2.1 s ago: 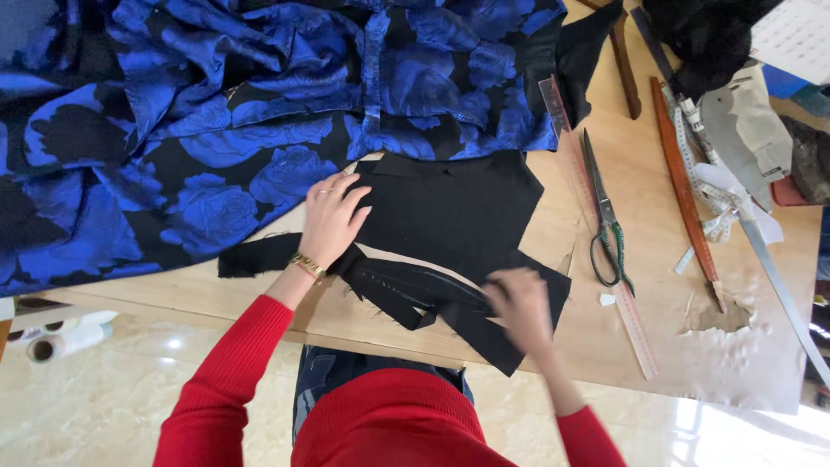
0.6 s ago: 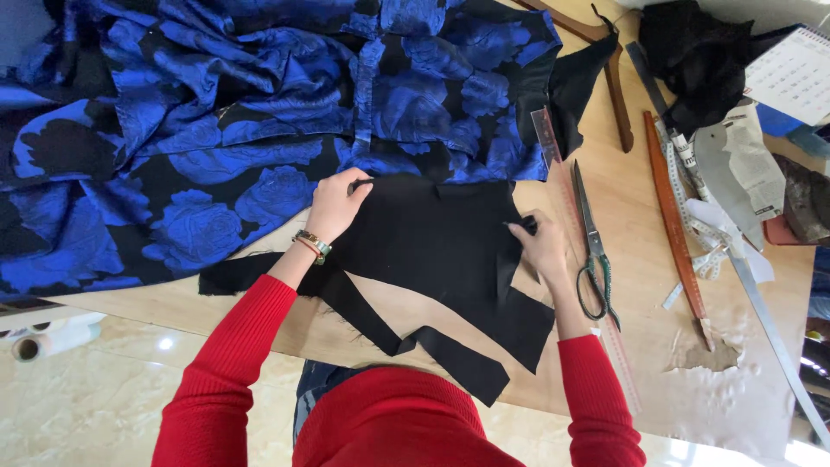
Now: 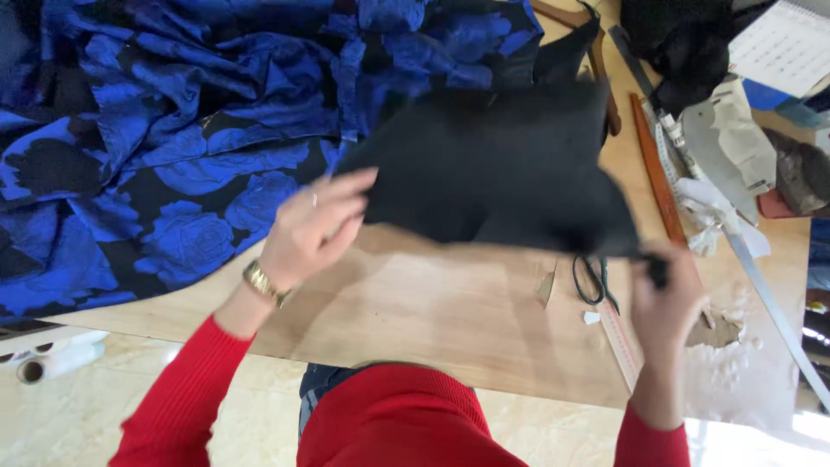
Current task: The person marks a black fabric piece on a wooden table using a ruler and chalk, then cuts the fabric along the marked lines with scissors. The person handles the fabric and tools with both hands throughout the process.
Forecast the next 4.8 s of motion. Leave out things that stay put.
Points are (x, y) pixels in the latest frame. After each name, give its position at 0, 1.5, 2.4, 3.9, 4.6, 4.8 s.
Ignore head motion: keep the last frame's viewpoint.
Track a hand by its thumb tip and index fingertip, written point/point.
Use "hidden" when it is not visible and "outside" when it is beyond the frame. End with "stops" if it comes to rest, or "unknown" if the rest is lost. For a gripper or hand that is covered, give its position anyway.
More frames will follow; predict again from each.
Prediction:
large black fabric piece: (486, 169) (431, 272) (431, 272) (408, 282) (449, 298) (457, 301)
narrow chalk-edged black fabric piece: (656, 270) (439, 238) (449, 236) (426, 257) stops
left hand: (356, 216)/(362, 212) (389, 228)/(384, 224) (357, 206)/(356, 195) (300, 273)/(309, 250) (397, 284)/(371, 266) (389, 283)/(361, 267)
right hand: (646, 264)/(646, 250) (481, 240)/(482, 214) (529, 244)/(531, 228) (447, 335)/(450, 325) (495, 280)/(505, 280) (491, 283)/(502, 281)

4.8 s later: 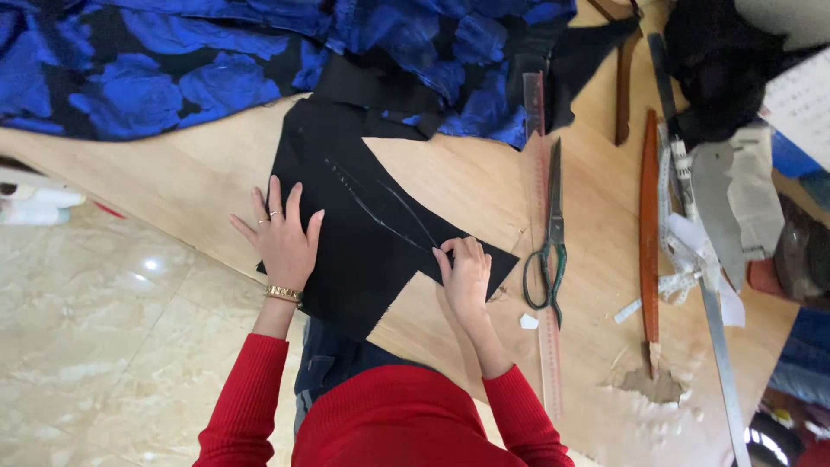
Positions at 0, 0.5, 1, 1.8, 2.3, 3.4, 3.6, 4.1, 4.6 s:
narrow chalk-edged black fabric piece: (379, 204) (401, 221) (409, 224) (409, 227) (407, 228) (401, 221) stops
left hand: (322, 210)/(298, 184) (319, 211)/(296, 185) (352, 198)/(343, 178) (340, 168)/(331, 168) (376, 224)/(365, 201) (328, 155)/(318, 156) (329, 153)/(314, 144) (383, 238)/(364, 205) (426, 308)/(432, 276)
right hand: (434, 252)/(445, 254) (466, 269)/(474, 272) (470, 277)/(479, 263) (473, 275)/(479, 264) (534, 273)/(547, 263) (534, 285)/(557, 264) (534, 285)/(557, 265) (534, 291)/(555, 268) (553, 293)/(578, 276)

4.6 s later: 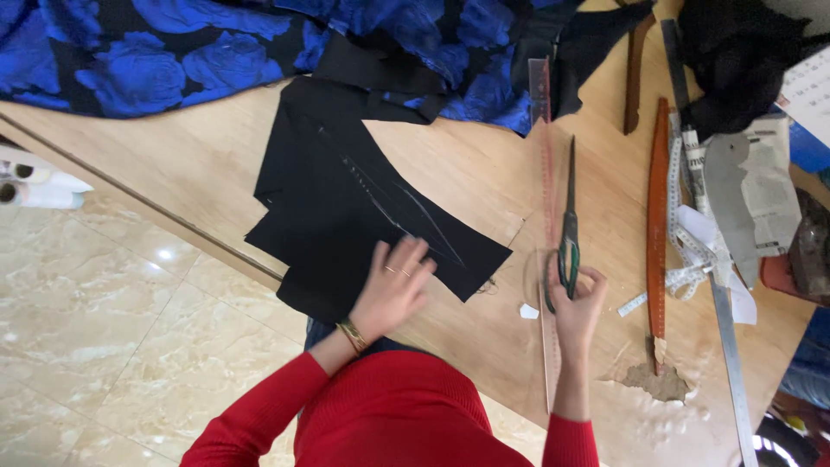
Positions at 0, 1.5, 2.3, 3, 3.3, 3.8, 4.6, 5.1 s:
large black fabric piece: (340, 205) (340, 205) (363, 201) (354, 198) (355, 196) (348, 195) (341, 186) (337, 182)
green-handled tailor's scissors: (569, 230) (530, 342) (528, 341) (514, 317) (515, 320) (497, 294) (486, 276) (486, 272)
left hand: (426, 296)/(432, 263) (458, 317)/(472, 296) (459, 316)/(472, 296) (456, 316)/(474, 294) (455, 315)/(471, 297) (453, 312)/(473, 296) stops
right hand: (557, 284)/(583, 268) (560, 377)/(522, 348) (546, 368)/(523, 339) (528, 342)/(501, 311) (527, 342)/(509, 314) (507, 316)/(491, 290) (494, 297)/(485, 274) (494, 290)/(480, 270)

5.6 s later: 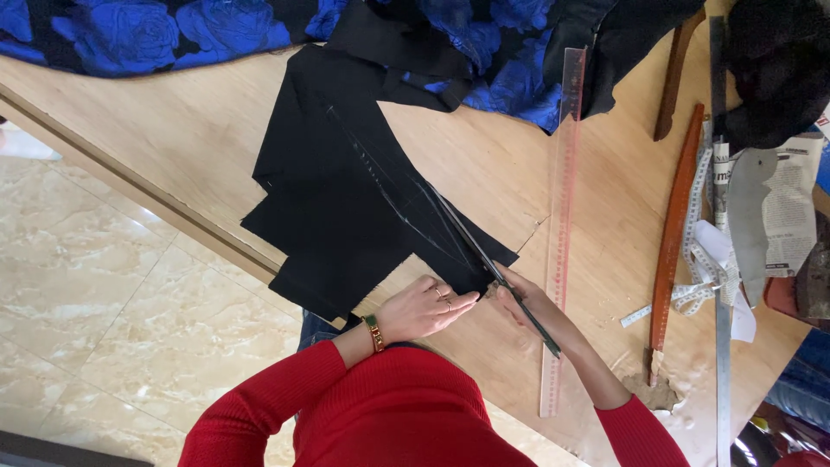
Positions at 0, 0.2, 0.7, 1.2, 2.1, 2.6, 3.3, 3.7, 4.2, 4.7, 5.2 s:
green-handled tailor's scissors: (492, 269) (492, 267) (509, 286) (542, 345) (557, 347) (570, 365) (564, 343) (556, 334) stops
left hand: (457, 310)/(472, 302) (456, 310)/(471, 301) (459, 314)/(472, 302) (455, 314)/(472, 299) (456, 314)/(472, 299) (454, 310)/(471, 299) (455, 313)/(470, 300) (463, 308)/(468, 286) (459, 288)/(457, 269) (464, 273)/(471, 271) (462, 274)/(467, 276)
right hand: (492, 287)/(483, 259) (497, 287)/(488, 264) (522, 310)/(500, 287) (564, 366)/(531, 355) (578, 371)/(561, 384) (601, 391)/(562, 387) (595, 365)/(570, 375) (589, 364)/(550, 355) (578, 365)/(548, 344) (591, 369)/(549, 355) (594, 372)/(553, 360)

